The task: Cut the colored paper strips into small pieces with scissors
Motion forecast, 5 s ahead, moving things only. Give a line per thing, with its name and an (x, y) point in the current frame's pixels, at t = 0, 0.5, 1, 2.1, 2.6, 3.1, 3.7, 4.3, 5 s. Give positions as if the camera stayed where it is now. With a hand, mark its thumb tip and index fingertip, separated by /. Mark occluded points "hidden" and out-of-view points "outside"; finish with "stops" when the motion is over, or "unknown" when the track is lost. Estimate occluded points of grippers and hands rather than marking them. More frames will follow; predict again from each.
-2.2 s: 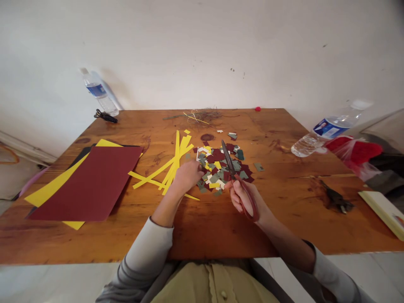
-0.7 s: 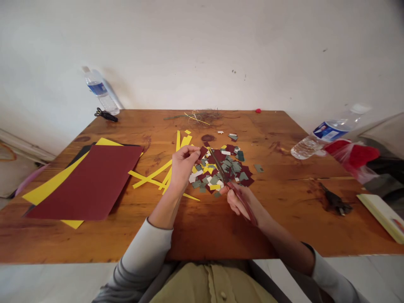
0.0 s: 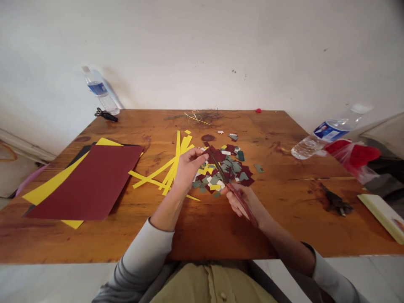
red-handled scissors: (229, 185) (228, 186) (228, 187) (227, 193) (227, 196) (229, 197) stops
small yellow paper piece: (205, 149) (205, 149) (206, 149) (207, 155) (207, 157) (208, 158) stops
left hand: (211, 155)/(205, 157) (209, 155)/(203, 158) (210, 155)/(203, 158) (214, 159)/(210, 165) (213, 160)/(210, 165) (214, 159)/(211, 166) (215, 160)/(211, 166) (216, 162)/(212, 169) (217, 162)/(213, 169)
right hand: (219, 193)/(225, 197) (218, 194)/(221, 197) (219, 194)/(222, 199) (218, 204)/(222, 206) (219, 206)/(219, 208) (219, 207)/(219, 208) (219, 206)/(221, 209) (221, 207)/(222, 210) (223, 206)/(221, 208)

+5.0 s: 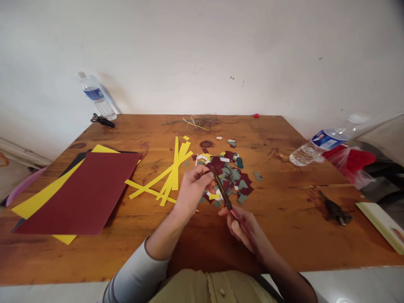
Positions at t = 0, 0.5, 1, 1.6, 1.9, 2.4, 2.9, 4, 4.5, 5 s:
right hand: (223, 220)/(221, 219) (223, 220)/(223, 220) (223, 216)/(224, 221) (233, 217)/(225, 221) (224, 217)/(225, 220) (233, 218)/(223, 219) (226, 214)/(225, 219) (222, 216)/(224, 220) (222, 215)/(224, 221) (232, 208)/(227, 216)

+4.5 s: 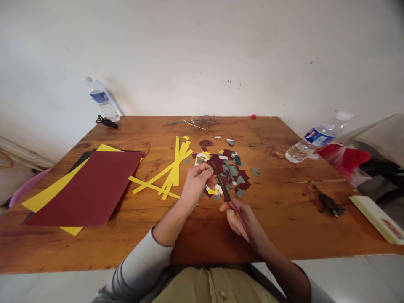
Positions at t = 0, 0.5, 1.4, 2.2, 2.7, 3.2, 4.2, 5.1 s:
red-handled scissors: (229, 200) (233, 195) (236, 193) (239, 203) (236, 207) (237, 197) (235, 192) (230, 198)
left hand: (215, 171)/(213, 177) (211, 168)/(210, 175) (206, 174)/(210, 176) (217, 162)/(215, 158) (213, 160)/(216, 158) (204, 184)/(206, 177) (207, 184)/(210, 182) (206, 163)/(202, 167)
right hand: (220, 206)/(223, 213) (229, 198)/(226, 208) (237, 205)/(226, 206) (232, 215)/(227, 213) (225, 213)/(228, 212) (227, 204)/(227, 207) (227, 200)/(225, 204) (223, 210)/(222, 209)

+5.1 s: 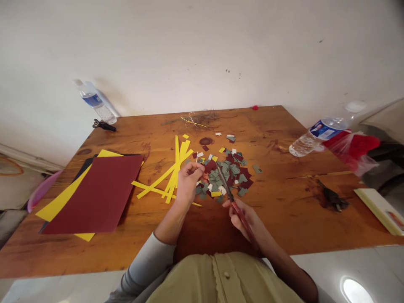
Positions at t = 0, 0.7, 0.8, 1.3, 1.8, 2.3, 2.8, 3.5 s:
small maroon paper piece: (201, 167) (208, 166) stops

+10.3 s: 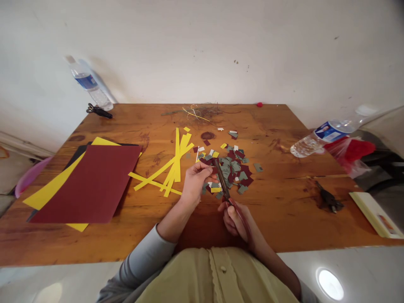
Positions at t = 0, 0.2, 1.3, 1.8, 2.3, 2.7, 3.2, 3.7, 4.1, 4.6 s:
left hand: (216, 166)/(210, 171) (211, 168)/(210, 173) (208, 167)/(211, 162) (214, 174)/(217, 167) (211, 166)/(214, 170) (214, 172)/(218, 168) (211, 167)/(215, 167) (211, 159)/(208, 160) (207, 162)/(209, 160) (211, 168)/(214, 171)

